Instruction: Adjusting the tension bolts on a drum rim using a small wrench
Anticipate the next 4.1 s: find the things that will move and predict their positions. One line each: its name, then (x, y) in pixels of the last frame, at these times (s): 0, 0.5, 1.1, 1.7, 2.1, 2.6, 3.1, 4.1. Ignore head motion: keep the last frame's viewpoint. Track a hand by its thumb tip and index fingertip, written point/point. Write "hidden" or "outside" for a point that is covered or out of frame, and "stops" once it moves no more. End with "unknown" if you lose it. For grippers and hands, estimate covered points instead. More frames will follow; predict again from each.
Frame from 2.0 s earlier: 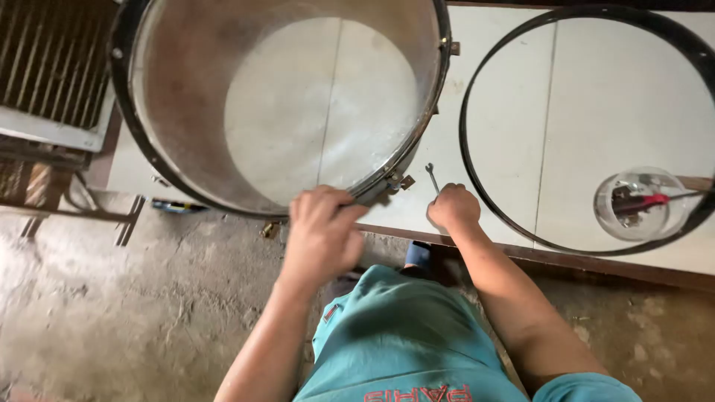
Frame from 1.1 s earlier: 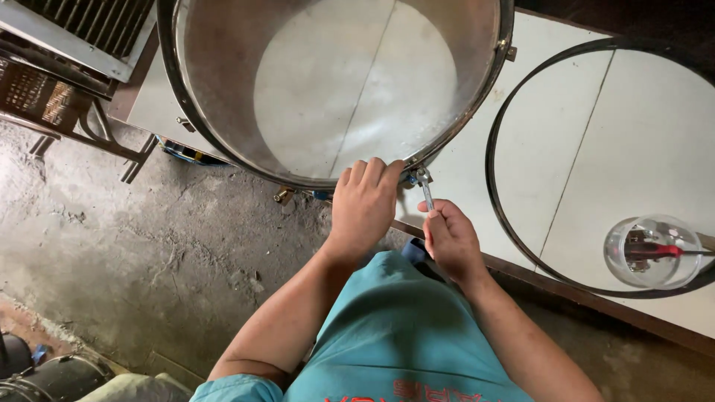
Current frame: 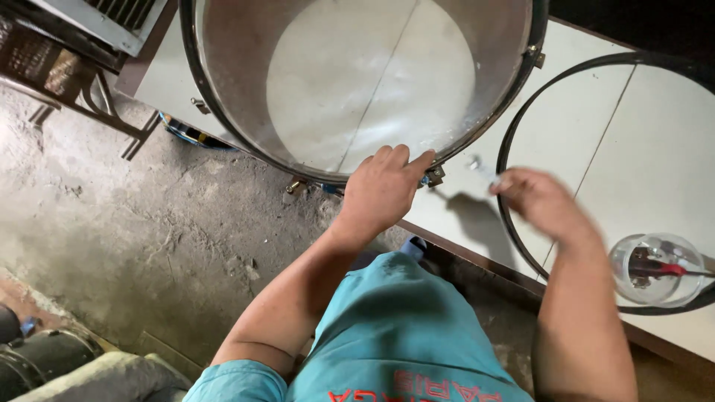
small silver wrench: (490, 178) (439, 200) (424, 196) (457, 173) (485, 188) (427, 199) (424, 198) (423, 187)
right hand: (504, 182)/(490, 192) (443, 215)/(425, 216) (418, 204)/(401, 205) (466, 174)/(461, 185) (496, 199)/(480, 196) (426, 213)/(410, 208) (422, 210)/(405, 206) (413, 195)/(400, 189)

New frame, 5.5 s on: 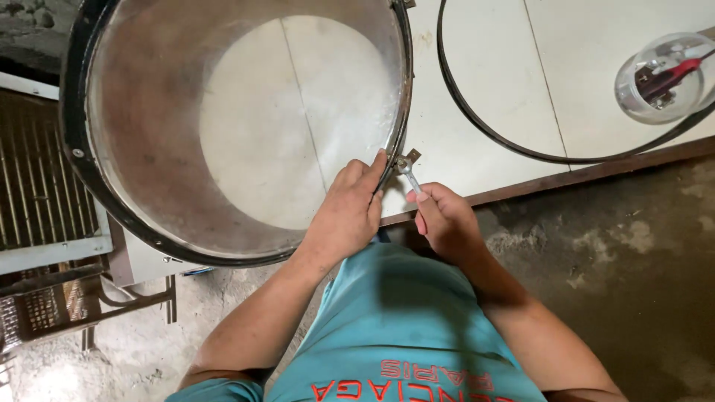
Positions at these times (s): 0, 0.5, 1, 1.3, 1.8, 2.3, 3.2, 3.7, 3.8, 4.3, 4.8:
small silver wrench: (414, 185) (416, 180) (439, 122) (421, 179) (405, 187) (416, 158) (406, 175) (404, 169) (410, 167) (418, 140) (405, 173)
right hand: (422, 195)/(406, 198) (423, 197)/(408, 189) (446, 116)/(450, 119) (433, 194)/(423, 168) (411, 204)/(406, 174) (438, 154)/(412, 149) (421, 200)/(413, 178) (414, 198)/(407, 170) (437, 195)/(415, 170) (453, 142)/(420, 135) (418, 192)/(410, 170)

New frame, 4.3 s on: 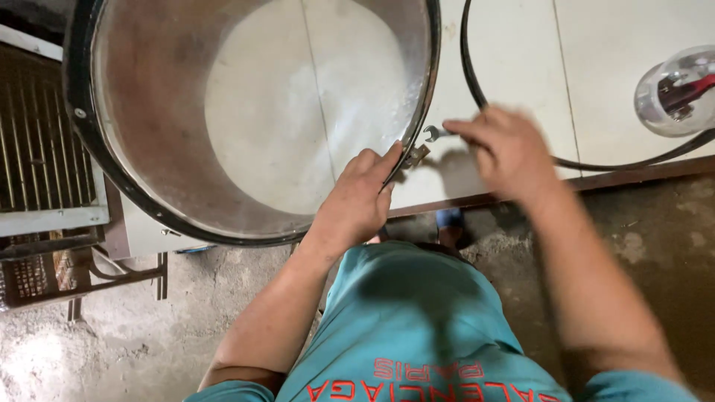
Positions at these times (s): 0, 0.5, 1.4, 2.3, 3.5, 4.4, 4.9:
small silver wrench: (442, 133) (425, 166) (417, 149) (417, 161) (441, 142) (424, 179) (430, 187)
left hand: (388, 186)/(399, 145) (391, 191)/(400, 144) (383, 189)/(397, 148) (403, 176)/(392, 153) (388, 173)/(383, 159) (411, 167)/(386, 152) (408, 164)/(388, 154)
right hand: (478, 138)/(445, 129) (436, 186)/(430, 163) (443, 137)/(429, 138) (436, 183)/(426, 160) (460, 153)/(441, 141) (419, 178)/(413, 180) (419, 184)/(415, 187)

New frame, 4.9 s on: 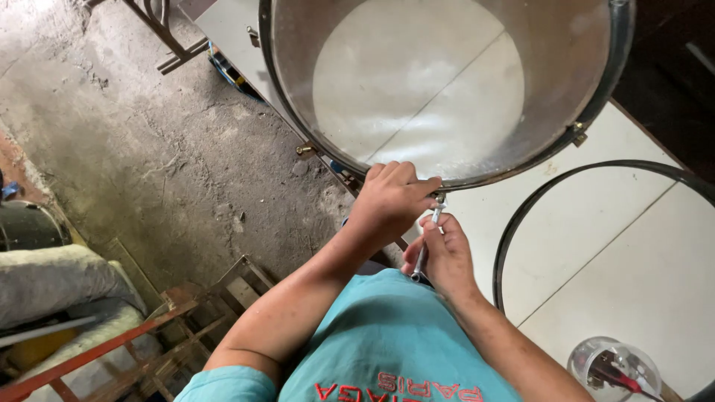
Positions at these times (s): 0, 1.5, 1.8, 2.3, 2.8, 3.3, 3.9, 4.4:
small silver wrench: (430, 231) (446, 230) (448, 233) (459, 197) (451, 215) (440, 217) (465, 219) (442, 218)
left hand: (440, 203)/(439, 182) (424, 192)/(435, 183) (421, 192)/(433, 181) (417, 188)/(439, 180) stops
right hand: (427, 222)/(421, 220) (434, 226)/(433, 213) (446, 219)/(437, 220) (465, 198)/(468, 204) (455, 228)/(442, 228) (442, 231)/(428, 227) (475, 233)/(472, 219) (446, 235)/(448, 210)

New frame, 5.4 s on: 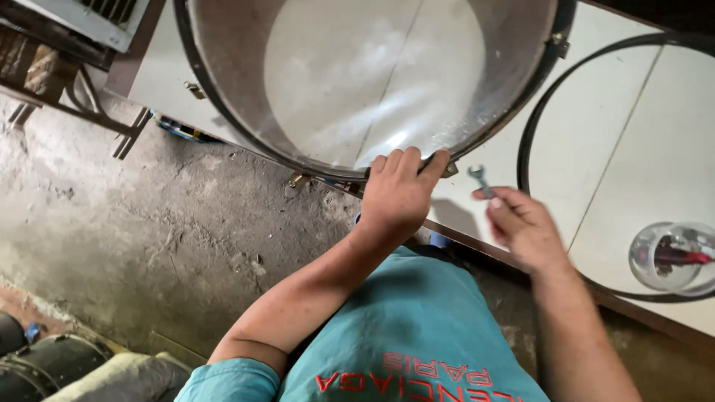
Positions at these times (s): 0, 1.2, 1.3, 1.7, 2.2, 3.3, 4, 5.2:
small silver wrench: (486, 189) (477, 167) (487, 165) (458, 190) (468, 170) (462, 190) (454, 187) (484, 168)
right hand: (492, 205)/(478, 194) (488, 168)/(496, 176) (506, 166)/(499, 175) (464, 199)/(452, 206) (485, 171)/(485, 173) (476, 215)/(468, 195) (462, 223)/(457, 193) (515, 191)/(494, 171)

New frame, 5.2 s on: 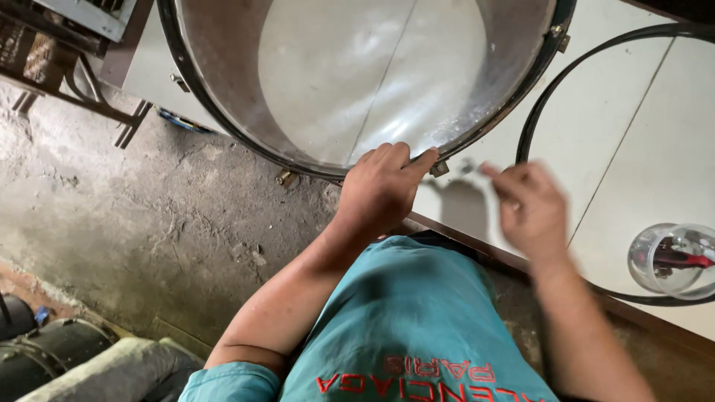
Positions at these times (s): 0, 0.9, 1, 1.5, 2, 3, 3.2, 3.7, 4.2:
small silver wrench: (475, 168) (525, 140) (505, 170) (446, 191) (480, 183) (448, 171) (451, 163) (449, 179) (443, 178)
left hand: (403, 165)/(436, 152) (406, 167)/(429, 154) (405, 167)/(429, 154) (406, 174)/(429, 154) (416, 179)/(428, 160) (436, 173)/(424, 157) (441, 173)/(419, 161) (435, 179)/(420, 159) (435, 179)/(421, 161)
right hand: (506, 191)/(484, 171) (516, 150)/(516, 129) (482, 168)/(497, 159) (435, 168)/(444, 167) (463, 201)/(473, 164) (466, 193)/(455, 171) (477, 160)/(464, 156) (465, 196)/(455, 180) (454, 200)/(447, 181)

